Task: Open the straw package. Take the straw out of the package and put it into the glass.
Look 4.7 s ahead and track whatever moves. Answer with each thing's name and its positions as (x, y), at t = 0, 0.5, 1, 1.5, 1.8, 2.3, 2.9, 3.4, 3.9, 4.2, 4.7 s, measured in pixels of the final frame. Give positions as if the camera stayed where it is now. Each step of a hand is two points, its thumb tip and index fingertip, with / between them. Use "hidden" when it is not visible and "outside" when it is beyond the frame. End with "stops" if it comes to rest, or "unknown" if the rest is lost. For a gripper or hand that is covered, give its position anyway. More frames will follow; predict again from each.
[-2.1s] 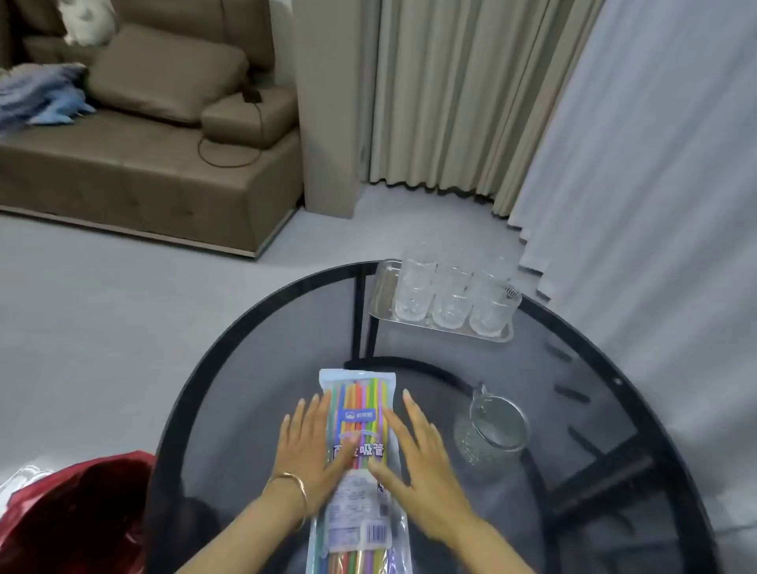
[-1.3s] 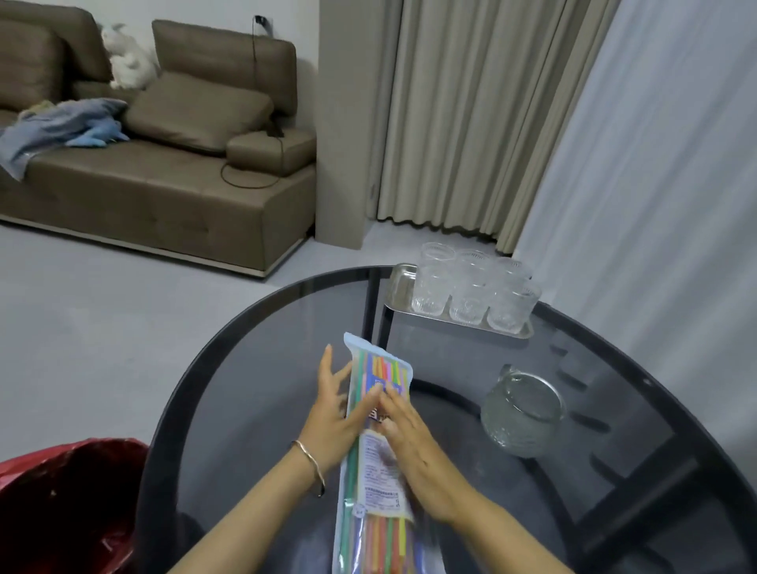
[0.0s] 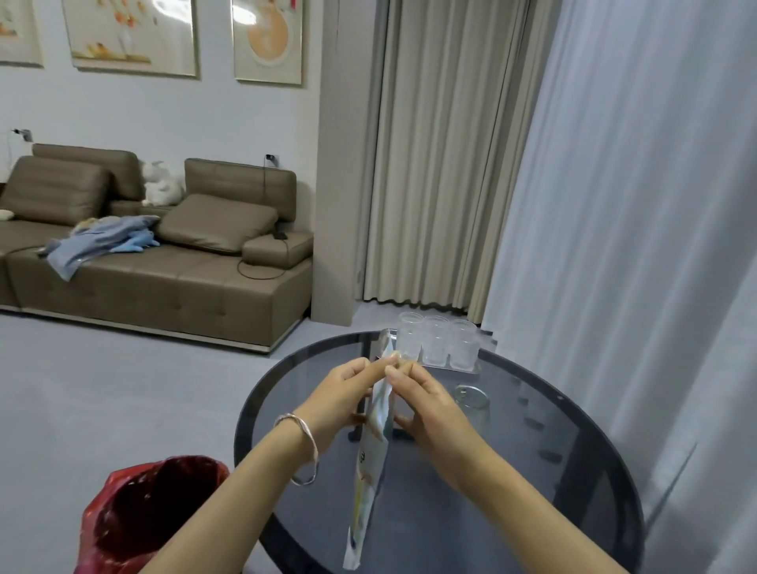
plastic straw package: (374, 450) (379, 463) (364, 466) (373, 454) (373, 449) (367, 408) (354, 347) (350, 339) (359, 359) (358, 399) (348, 401)
left hand: (399, 355)/(390, 380) (405, 378)/(386, 414) (373, 398)/(372, 425) (372, 401)/(392, 418) (372, 393)/(397, 403) (361, 355)/(347, 384) (358, 331)/(381, 334) (410, 367)/(402, 362) (400, 374)/(397, 372) (386, 386)/(388, 391) (380, 389)/(380, 390)
right hand: (379, 373)/(384, 396) (390, 406)/(398, 429) (365, 426)/(352, 449) (373, 422)/(367, 450) (399, 403)/(379, 415) (415, 369)/(419, 384) (408, 341)/(411, 355) (452, 380)/(428, 371) (442, 397)/(426, 399) (438, 390)/(426, 411) (434, 388)/(436, 415)

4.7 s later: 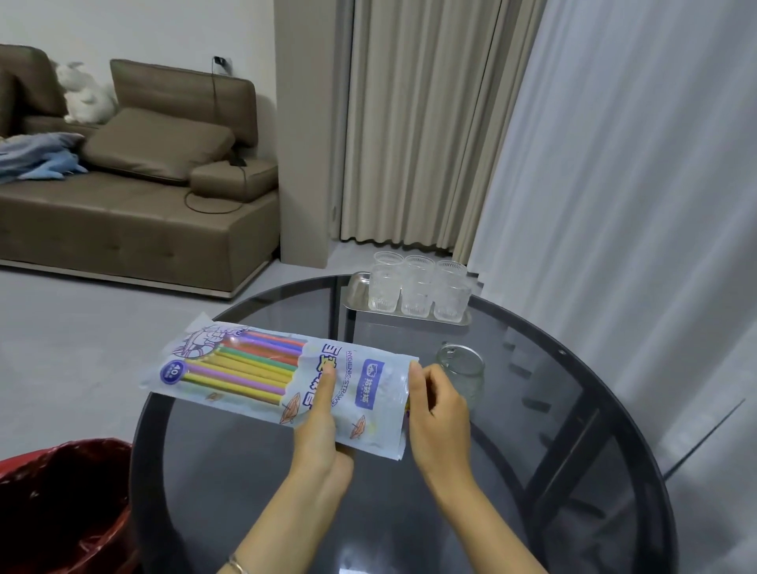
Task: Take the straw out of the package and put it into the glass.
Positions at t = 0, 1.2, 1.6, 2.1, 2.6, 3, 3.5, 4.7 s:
plastic straw package: (287, 381) (289, 378) (275, 383) (269, 388) (279, 357) (299, 332) (312, 336) (310, 354)
bunch of yellow, blue and purple straws: hidden (405, 378) (435, 364) (473, 365) (541, 347) (553, 305) (491, 340) (498, 337)
left hand: (335, 363)/(336, 362) (328, 359)/(333, 362) (319, 357)/(325, 358) (319, 359)/(320, 362) (329, 334)/(332, 337) (347, 321)/(346, 325) (357, 329)/(357, 331) (365, 344)/(364, 343)
right hand: (413, 362)/(416, 400) (410, 362)/(414, 382) (446, 347)/(447, 357) (499, 336)/(482, 351) (541, 319)/(515, 337) (552, 289)/(529, 308) (471, 330)/(465, 335) (441, 353)/(441, 365)

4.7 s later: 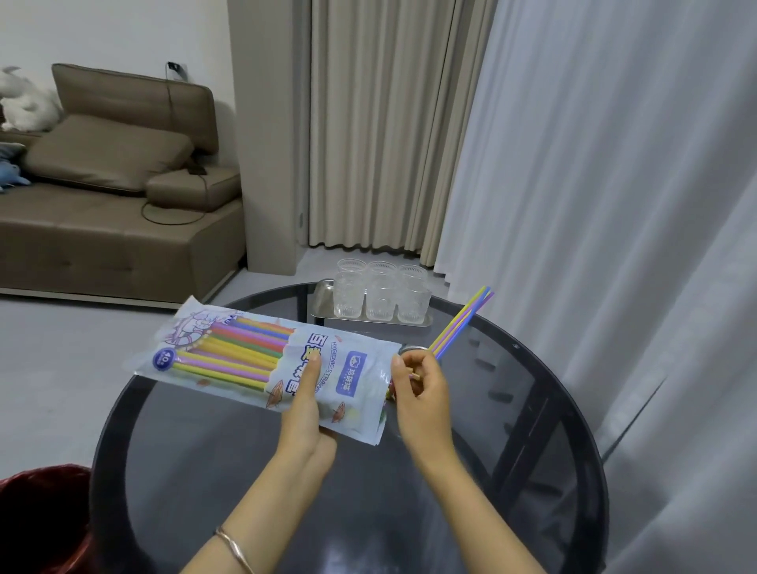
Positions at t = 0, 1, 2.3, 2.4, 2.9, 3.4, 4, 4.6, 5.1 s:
plastic straw package: (270, 365) (269, 381) (273, 361) (273, 362) (283, 363) (287, 364) (299, 323) (261, 379) (269, 384)
bunch of yellow, orange and purple straws: (396, 381) (457, 368) (519, 304) (517, 294) (449, 330) stops
bunch of pink, purple, red and green straws: hidden hidden hidden hidden hidden hidden hidden (381, 385) (418, 374)
left hand: (323, 352)/(322, 350) (321, 357)/(323, 360) (324, 343)/(323, 347) (324, 343)/(323, 347) (330, 347)/(330, 350) (335, 348)/(335, 351) (361, 355)/(359, 357) (313, 361)/(316, 364) (318, 360)/(320, 366)
right hand: (393, 356)/(394, 367) (429, 334)/(425, 349) (506, 298)/(489, 314) (503, 288)/(488, 309) (435, 308)/(452, 322) (460, 324)/(496, 316) (425, 366)/(401, 370) (388, 366)/(387, 376) (391, 353)/(388, 362)

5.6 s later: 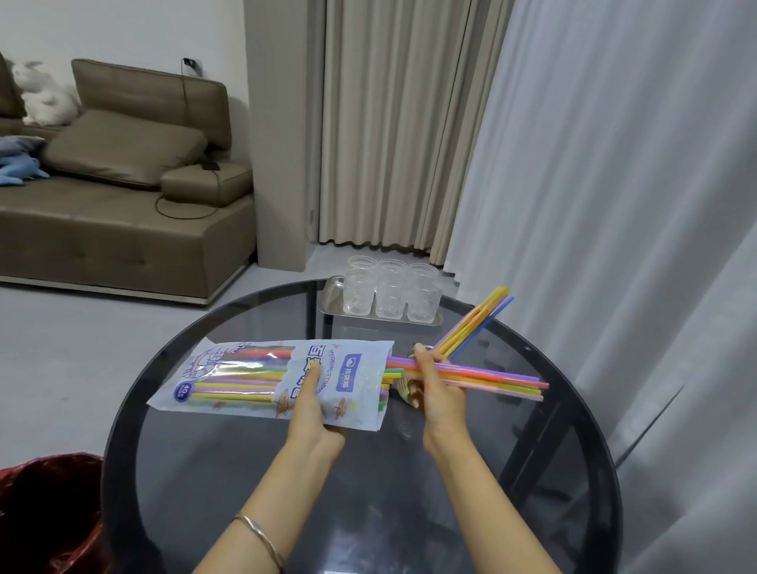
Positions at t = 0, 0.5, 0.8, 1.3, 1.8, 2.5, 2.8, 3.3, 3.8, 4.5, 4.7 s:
plastic straw package: (277, 381) (270, 360) (286, 359) (285, 355) (284, 354) (249, 371) (259, 378) (268, 376) (258, 369) (269, 359) (269, 357)
bunch of pink, purple, red and green straws: (464, 378) (535, 332) (518, 306) (460, 323) (466, 333) (466, 333) (466, 333) (466, 333) (466, 333) hidden hidden
bunch of red, green and yellow straws: hidden (385, 359) (395, 356) (393, 352) (402, 356) (404, 364) (422, 372) (455, 375) (489, 353) (505, 293) (472, 308)
left hand: (330, 359)/(329, 365) (322, 342)/(321, 346) (335, 343)/(332, 346) (333, 341)/(329, 344) (336, 340)/(333, 344) (307, 347)/(309, 354) (322, 355)/(322, 360) (328, 356)/(326, 363) (316, 346)/(316, 353) (324, 343)/(322, 347) (323, 340)/(320, 347)
right hand: (416, 346)/(415, 355) (523, 318)/(510, 328) (505, 295)/(496, 313) (447, 312)/(465, 323) (463, 333)/(458, 335) (427, 349)/(421, 357) (398, 353)/(397, 370) (421, 349)/(418, 367) (489, 331)/(476, 348) (505, 275)/(498, 300) (459, 291)/(470, 320)

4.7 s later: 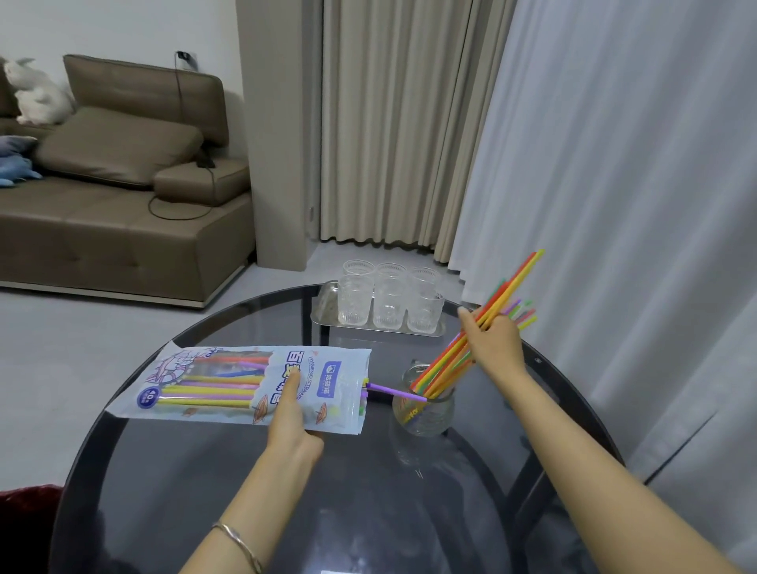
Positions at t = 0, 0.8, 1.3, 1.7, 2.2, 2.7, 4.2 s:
plastic straw package: (245, 386) (235, 393) (248, 344) (219, 365) (195, 407) (198, 410) (243, 378)
bunch of red, green and yellow straws: (475, 331) (452, 354) (452, 354) (452, 354) (452, 354) (452, 354) hidden
bunch of yellow, lilac and dark purple straws: hidden hidden hidden (376, 439) (390, 394) (434, 400) (457, 341)
bunch of blue and purple straws: hidden hidden hidden hidden (347, 400) (352, 406) (375, 386)
left hand: (307, 364)/(304, 372) (299, 369)/(299, 370) (321, 381)/(318, 380) (293, 382)/(294, 382) (255, 377)/(261, 379) (262, 380)/(264, 383) (299, 360)/(298, 361)
right hand: (462, 305)/(474, 339) (473, 359)/(453, 378) (409, 409)/(379, 410) (386, 405)/(369, 418) (421, 381)/(415, 393) (438, 375)/(421, 398) (443, 323)/(465, 338)

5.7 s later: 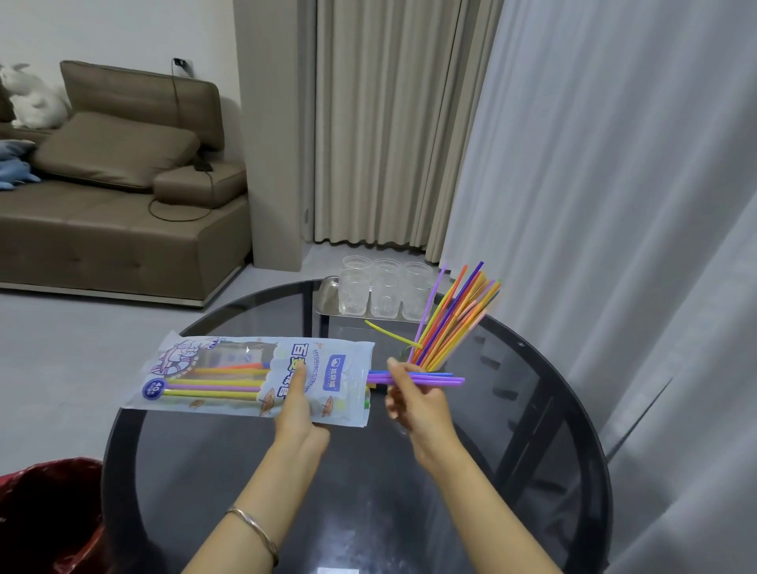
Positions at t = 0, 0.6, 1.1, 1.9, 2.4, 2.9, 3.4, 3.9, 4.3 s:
plastic straw package: (254, 379) (259, 363) (258, 360) (206, 331) (214, 334) (207, 334) (218, 309) (231, 356) (245, 353)
bunch of blue and purple straws: (416, 379) (499, 330) (472, 315) (446, 324) stops
single yellow straw: (396, 336) (396, 336) (396, 336) (396, 336) (396, 336) (387, 330) (417, 280) (449, 320) (484, 337)
left hand: (310, 359)/(311, 361) (315, 346)/(313, 349) (310, 342)/(308, 346) (259, 312)/(259, 317) (265, 315)/(264, 321) (256, 312)/(251, 319) (270, 288)/(268, 294) (287, 333)/(287, 335) (300, 334)/(300, 335)
right hand: (390, 361)/(387, 372) (534, 308)/(507, 323) (470, 285)/(468, 307) (428, 262)/(432, 241) (407, 280)/(422, 265) (389, 339)/(396, 334) (415, 281)/(409, 287) (439, 327)/(442, 336) (458, 336)/(452, 346)

